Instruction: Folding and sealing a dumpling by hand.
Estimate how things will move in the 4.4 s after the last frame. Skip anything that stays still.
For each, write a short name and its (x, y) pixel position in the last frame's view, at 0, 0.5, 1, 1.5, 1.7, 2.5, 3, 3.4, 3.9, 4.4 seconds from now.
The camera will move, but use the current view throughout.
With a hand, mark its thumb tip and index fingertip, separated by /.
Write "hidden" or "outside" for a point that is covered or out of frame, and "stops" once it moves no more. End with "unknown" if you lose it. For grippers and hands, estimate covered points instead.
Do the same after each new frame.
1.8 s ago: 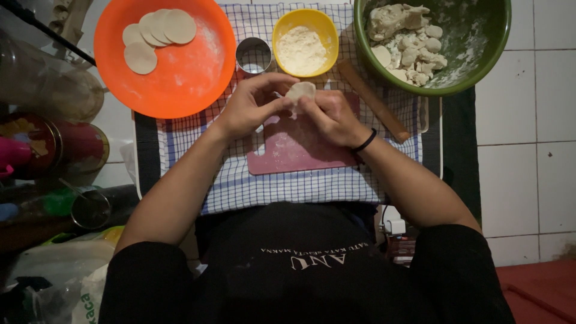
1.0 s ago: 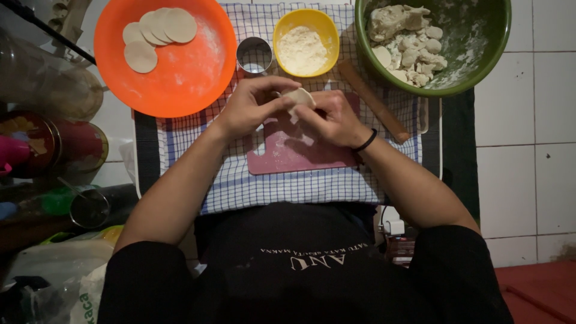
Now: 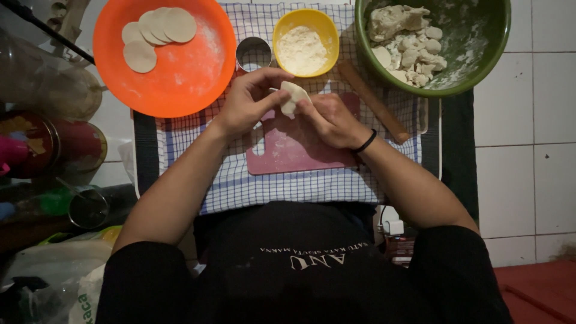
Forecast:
left hand: (288, 94)/(291, 76) (295, 102)/(294, 82) (293, 101)/(290, 91) (292, 94)/(288, 102) (297, 97)/(292, 97) stops
right hand: (300, 101)/(310, 125) (292, 107)/(302, 120) (291, 110)/(296, 115) (289, 116)/(293, 107) (291, 110)/(298, 111) (288, 112)/(298, 118) stops

